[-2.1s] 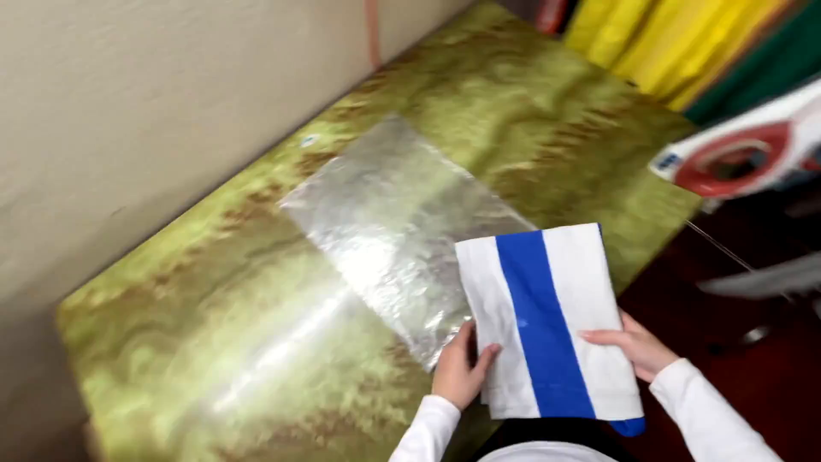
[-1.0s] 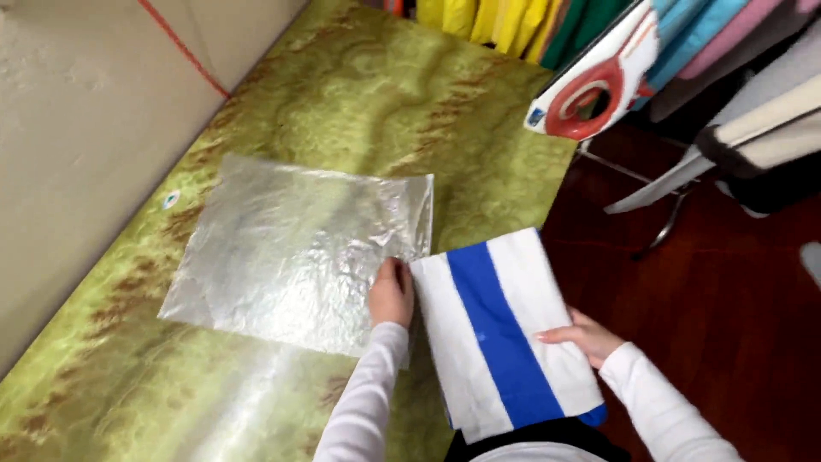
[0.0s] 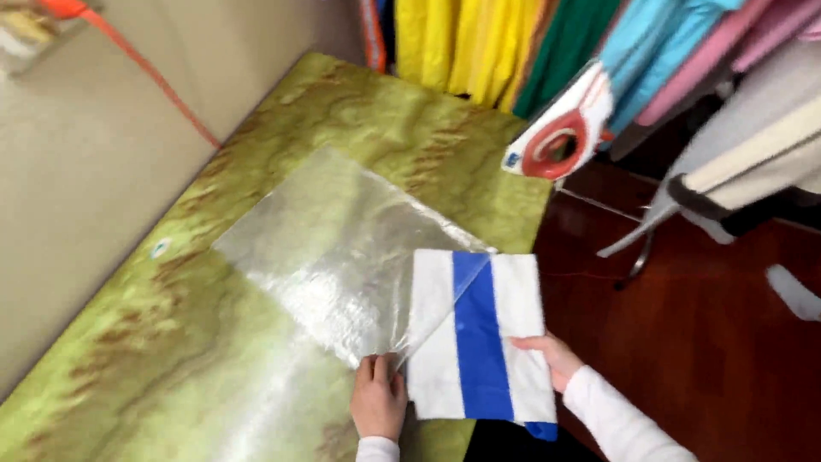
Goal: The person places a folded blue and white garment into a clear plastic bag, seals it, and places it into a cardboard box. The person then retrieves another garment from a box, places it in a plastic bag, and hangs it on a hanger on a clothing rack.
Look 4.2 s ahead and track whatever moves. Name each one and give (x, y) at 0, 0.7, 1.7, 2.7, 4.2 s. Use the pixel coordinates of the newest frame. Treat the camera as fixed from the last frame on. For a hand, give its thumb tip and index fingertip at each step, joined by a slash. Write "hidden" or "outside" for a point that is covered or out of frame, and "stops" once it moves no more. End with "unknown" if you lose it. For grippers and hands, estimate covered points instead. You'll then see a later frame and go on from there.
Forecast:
folded blue and white garment: (478, 336) (434, 303) (353, 323) (308, 339) (232, 335)
clear plastic bag: (353, 259) (310, 278) (248, 322) (193, 383) (245, 363)
left hand: (393, 378)/(394, 358) (386, 385)/(383, 380) (357, 421)/(352, 412) outside outside
right hand: (514, 347)/(503, 332) (463, 311)/(455, 306) (379, 347)/(375, 345) (342, 353)/(345, 354) (271, 339)/(276, 337)

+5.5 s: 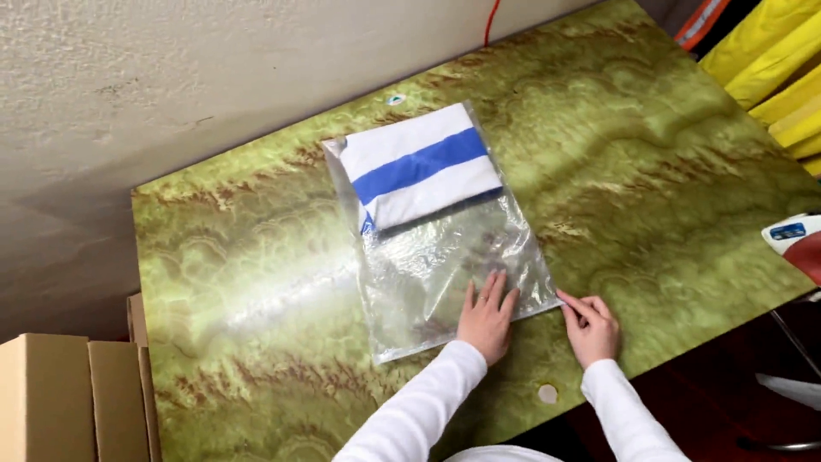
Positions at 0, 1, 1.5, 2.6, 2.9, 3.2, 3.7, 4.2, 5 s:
folded blue and white garment: (421, 166) (421, 166) (421, 166) (466, 341) (468, 345) (463, 343) (457, 337) (457, 337) (445, 244)
clear plastic bag: (436, 231) (445, 241) (449, 240) (470, 351) (470, 348) (462, 346) (456, 341) (456, 341) (446, 247)
left hand: (507, 330)/(517, 291) (360, 383)/(370, 365) (384, 297)/(377, 258) (393, 417)/(403, 429) (377, 382)/(387, 410) (388, 372)/(346, 357) (437, 343)/(418, 305) (419, 335)/(389, 304) (318, 305)/(316, 302)
right hand: (563, 307)/(560, 292) (574, 322)/(567, 307) (545, 255)/(537, 224) (571, 362)/(570, 375) (566, 342)/(563, 367) (553, 332)/(570, 318) (470, 338)/(466, 300) (480, 317)/(491, 277) (537, 235)/(531, 201)

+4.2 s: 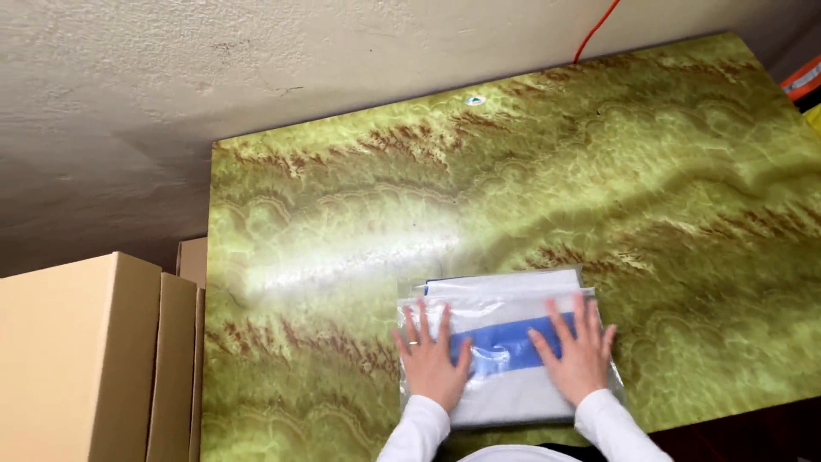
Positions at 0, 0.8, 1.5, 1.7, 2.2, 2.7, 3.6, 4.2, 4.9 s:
folded blue and white garment: (505, 346) (517, 253) (493, 325) (492, 326) (492, 326) (504, 323) (382, 344) (385, 344) (368, 347)
clear plastic bag: (505, 349) (517, 256) (488, 328) (493, 328) (493, 328) (500, 326) (380, 349) (381, 350) (364, 353)
left hand: (470, 337)/(447, 300) (383, 286)/(382, 283) (470, 340)/(448, 301) (480, 325)/(462, 286) (481, 321)/(462, 282) (413, 372)/(403, 361) (275, 343)/(277, 345) (258, 336)/(252, 335) outside
right hand: (531, 332)/(547, 296) (613, 263)/(613, 228) (538, 326)/(545, 286) (501, 309)/(506, 273) (500, 308)/(506, 270) (590, 334)/(595, 319) (464, 339)/(468, 329) (467, 339)/(472, 334) (417, 346)/(420, 349)

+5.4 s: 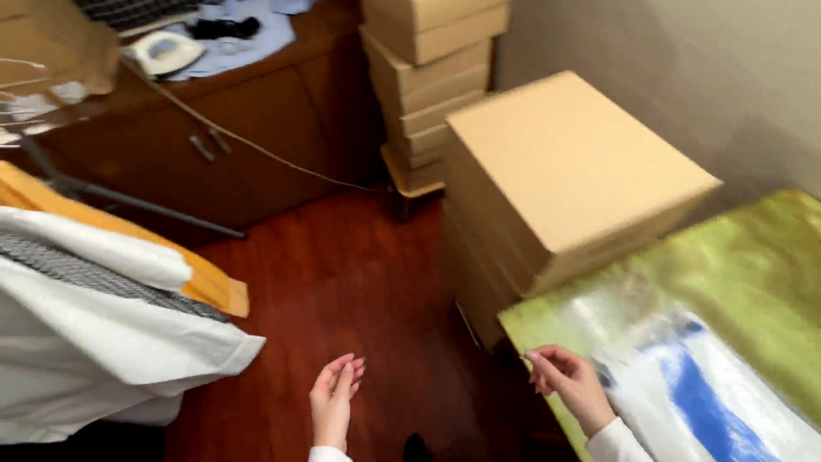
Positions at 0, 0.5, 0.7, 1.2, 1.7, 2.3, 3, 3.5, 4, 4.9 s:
brown cardboard box with hinged lid: (596, 210) (596, 210) (596, 210) (596, 210) (596, 210) (596, 210) (579, 221) (535, 115) (479, 42) (371, 89)
left hand: (349, 366)/(353, 357) (298, 241)/(306, 237) (320, 201)/(327, 199) (358, 137)/(364, 138) (431, 115)/(434, 116) (461, 157)/(465, 159) (463, 172)/(467, 174) (471, 144)/(473, 136) (451, 86)/(460, 55) (343, 58)/(382, 51)
right hand: (530, 356)/(528, 366) (430, 226)/(428, 231) (418, 178)/(416, 186) (402, 119)/(402, 118) (458, 126)/(478, 128) (510, 204)/(519, 205) (541, 208)/(543, 213) (518, 124)/(518, 131) (452, 64)/(452, 74) (359, 156)/(374, 165)

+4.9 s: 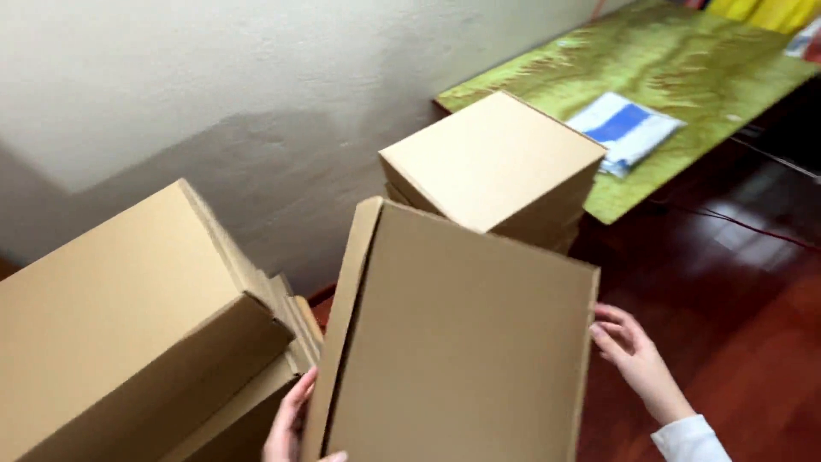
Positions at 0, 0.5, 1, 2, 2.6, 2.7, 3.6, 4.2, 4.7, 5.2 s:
brown cardboard box with hinged lid: (459, 344) (742, 283) outside (820, 126) (763, 72) (743, 69) (680, 68) (670, 76) (688, 48) (663, 70)
left hand: (350, 453)/(316, 371) (595, 327)/(556, 283) (699, 273)/(660, 247) (727, 129)/(702, 130) (723, 83)/(699, 104) (712, 79)/(690, 100) (679, 76)/(659, 104) (733, 44)/(731, 65) outside outside
right hand: (595, 331)/(592, 311) outside outside outside outside outside (754, 40)/(747, 49) (718, 61)/(706, 65) (730, 26)/(721, 43) (725, 32)/(718, 48)

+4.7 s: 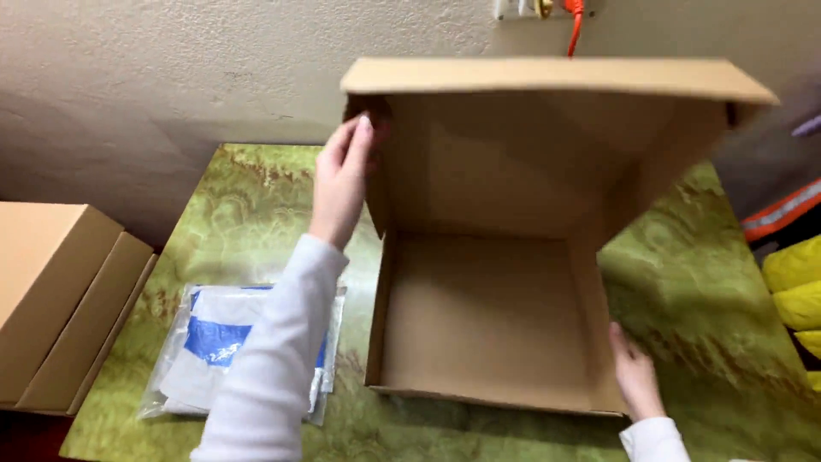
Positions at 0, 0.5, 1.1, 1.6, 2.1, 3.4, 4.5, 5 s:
folded blue and white garment: (233, 346) (233, 346) (233, 346) (262, 346) (308, 329) (488, 309) hidden hidden
clear plastic bag: (228, 352) (228, 352) (228, 352) (262, 350) (309, 333) (488, 312) hidden hidden
brown cardboard box with hinged lid: (490, 308) (491, 303) (515, 301) (515, 301) (515, 301) (485, 298) (490, 328) (488, 321)
left hand: (366, 126)/(376, 115) (376, 179)/(382, 170) (172, 351)/(173, 342) (182, 343)/(187, 349) (220, 312)/(224, 313) (408, 176)/(385, 150) (359, 381)/(345, 379) (363, 386)/(364, 370)
right hand: (612, 327)/(613, 335) (610, 327)/(603, 339) (352, 350)/(360, 326) (334, 334)/(339, 337) (400, 324)/(405, 321) (593, 359)/(593, 354) (626, 401)/(627, 391) (615, 405)/(607, 401)

